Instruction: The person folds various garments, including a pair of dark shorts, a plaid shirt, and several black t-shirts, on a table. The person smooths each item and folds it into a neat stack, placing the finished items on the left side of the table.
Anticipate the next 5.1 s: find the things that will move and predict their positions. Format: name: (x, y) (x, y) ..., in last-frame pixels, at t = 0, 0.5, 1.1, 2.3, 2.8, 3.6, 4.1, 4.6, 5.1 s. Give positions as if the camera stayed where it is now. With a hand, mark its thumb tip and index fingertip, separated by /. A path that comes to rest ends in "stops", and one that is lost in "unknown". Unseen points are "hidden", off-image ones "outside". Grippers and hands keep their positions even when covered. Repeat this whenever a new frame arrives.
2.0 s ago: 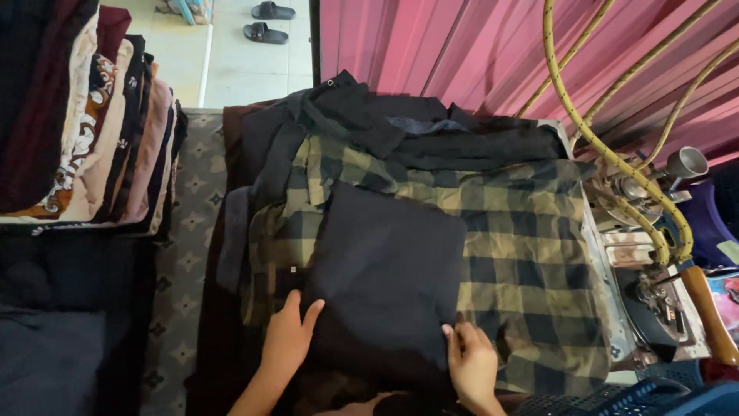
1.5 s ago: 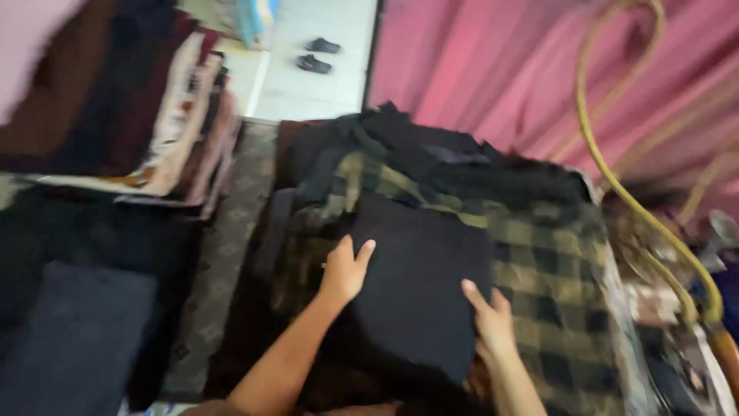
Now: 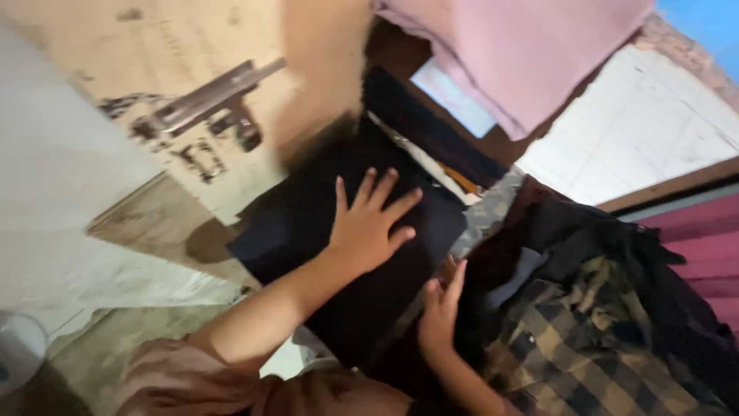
folded dark shorts: (352, 248) (366, 238) (456, 229) stops
olive and black plaid shirt: (589, 347) (589, 347) (589, 347) outside (588, 388) (640, 396) (619, 396) outside outside
left hand: (401, 224)/(403, 181) (406, 216)/(412, 182) (493, 357)/(482, 333) outside (540, 342)/(552, 346) (508, 313)/(493, 301) (488, 307)/(477, 299) outside/(541, 404) (476, 371)/(477, 340)
right hand: (433, 278)/(455, 264) (406, 274)/(433, 257) outside outside outside outside outside outside outside

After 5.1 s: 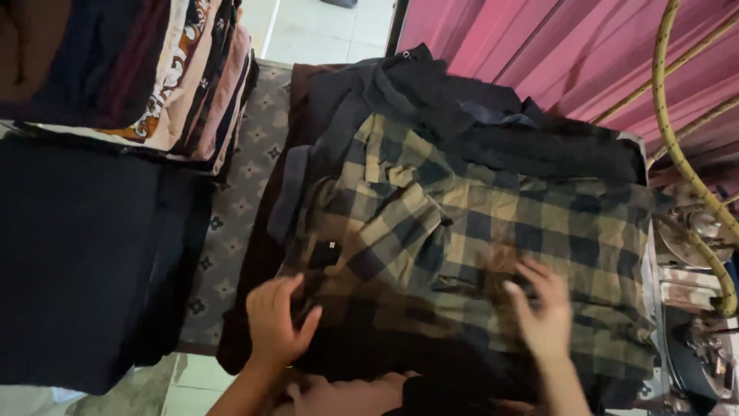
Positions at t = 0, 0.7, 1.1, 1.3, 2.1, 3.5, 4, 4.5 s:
olive and black plaid shirt: (468, 260) (460, 256) (469, 239) (469, 239) (448, 216) (467, 247) (464, 240) (472, 227)
left hand: (319, 307)/(303, 280) (295, 292)/(285, 294) (310, 241)/(298, 219) (364, 168)/(346, 127) (355, 121)/(352, 105) (342, 157)/(334, 133) (401, 232)/(424, 199) (498, 242)/(508, 213)
right hand: (506, 286)/(519, 263) (455, 250)/(453, 242) (517, 262)/(509, 249) (532, 222)/(523, 214) (600, 160)/(605, 139) (624, 232)/(647, 218) (654, 248)/(662, 232) (627, 233)/(654, 208)

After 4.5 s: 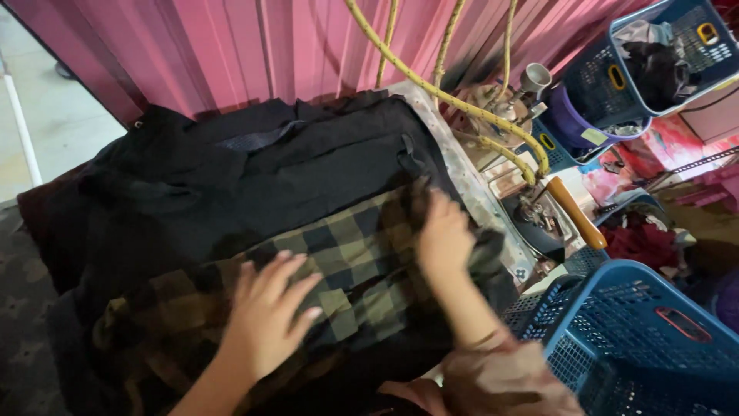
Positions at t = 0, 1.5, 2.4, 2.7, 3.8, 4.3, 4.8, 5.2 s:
olive and black plaid shirt: (306, 295) (224, 350) (264, 380) (306, 285) (311, 301) (307, 296) (338, 299) outside
left hand: (317, 313)/(314, 278) (138, 309)/(85, 306) (133, 308)/(155, 291) (177, 242)/(187, 253) (246, 359)/(230, 356) (235, 284)/(210, 272) (267, 349)/(255, 339) outside
right hand: (430, 225)/(436, 196) outside/(182, 415) (347, 348)/(330, 323) (371, 233)/(359, 235) (389, 326)/(401, 299) (348, 286)/(373, 255) (371, 261)/(364, 256) (192, 327)/(171, 325)

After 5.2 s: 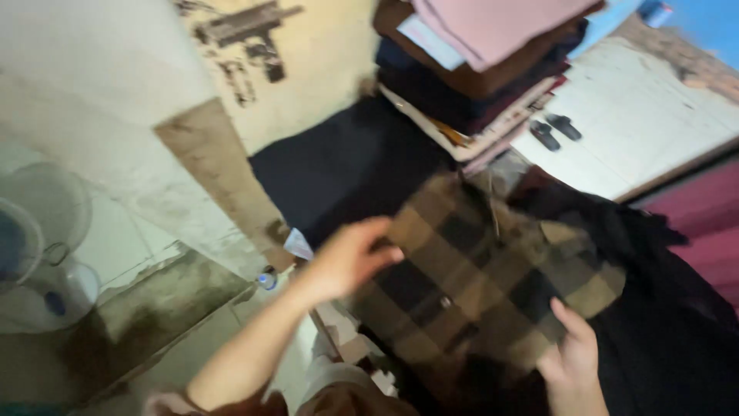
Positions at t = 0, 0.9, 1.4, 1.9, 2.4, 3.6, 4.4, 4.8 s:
olive and black plaid shirt: (479, 289) (351, 202) (327, 191) (358, 160) stops
black t-shirt: (658, 329) (658, 329) (658, 329) (658, 329) (538, 354) (549, 334) (544, 366) (544, 360)
left hand: (400, 256)/(399, 237) (338, 174)/(328, 141) (359, 197)/(359, 160) (417, 338)/(406, 313) (391, 302)/(395, 297) (453, 274)/(443, 260) (469, 277)/(468, 257) (510, 261)/(508, 258)
right hand: (559, 303)/(543, 286) (401, 215)/(397, 205) (367, 266)/(384, 241) outside outside outside outside outside

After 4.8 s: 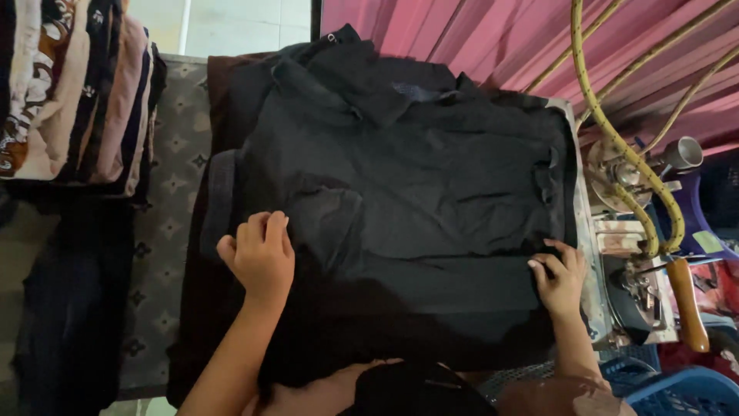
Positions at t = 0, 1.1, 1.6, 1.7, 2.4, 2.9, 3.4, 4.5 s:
black t-shirt: (404, 214) (407, 231) (404, 234) (403, 231) (395, 201) (383, 213) (390, 209) (381, 210)
left hand: (280, 219)/(276, 218) (253, 293)/(240, 294) (248, 329)/(232, 311) (253, 321)/(238, 308) (272, 166)/(256, 149) (270, 142)/(257, 127) (259, 181)/(266, 146) (265, 146)/(270, 138)
right hand: (529, 264)/(535, 260) (571, 289)/(590, 301) (578, 301)/(597, 294) (548, 294)/(561, 278) (498, 141)/(496, 113) (499, 150)/(505, 138) (503, 149)/(509, 140) (476, 164)/(468, 137)

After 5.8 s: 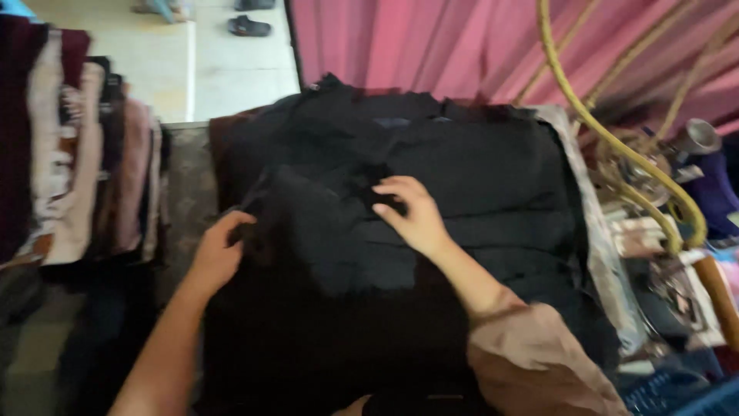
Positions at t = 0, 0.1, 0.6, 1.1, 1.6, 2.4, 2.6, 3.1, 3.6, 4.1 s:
black t-shirt: (387, 283) (388, 289) (405, 297) (387, 280) (400, 277) (393, 274) (385, 272) (373, 278) (364, 283) (345, 311)
left hand: (241, 241)/(251, 221) (239, 247)/(248, 232) (234, 262)/(246, 262) (254, 230)/(250, 227) (288, 243)/(278, 220) (398, 288)/(406, 256) (397, 289)/(405, 256) (400, 287)/(407, 255) (430, 259)/(413, 235) (302, 254)/(280, 235)
right hand: (379, 209)/(380, 190) (325, 210)/(333, 183) (375, 298)/(369, 270) (531, 223)/(530, 213) (529, 228)/(555, 195) (548, 241)/(550, 227) (535, 256)/(550, 246) (523, 279)/(529, 244) (422, 300)/(433, 278) (335, 385)/(311, 345)

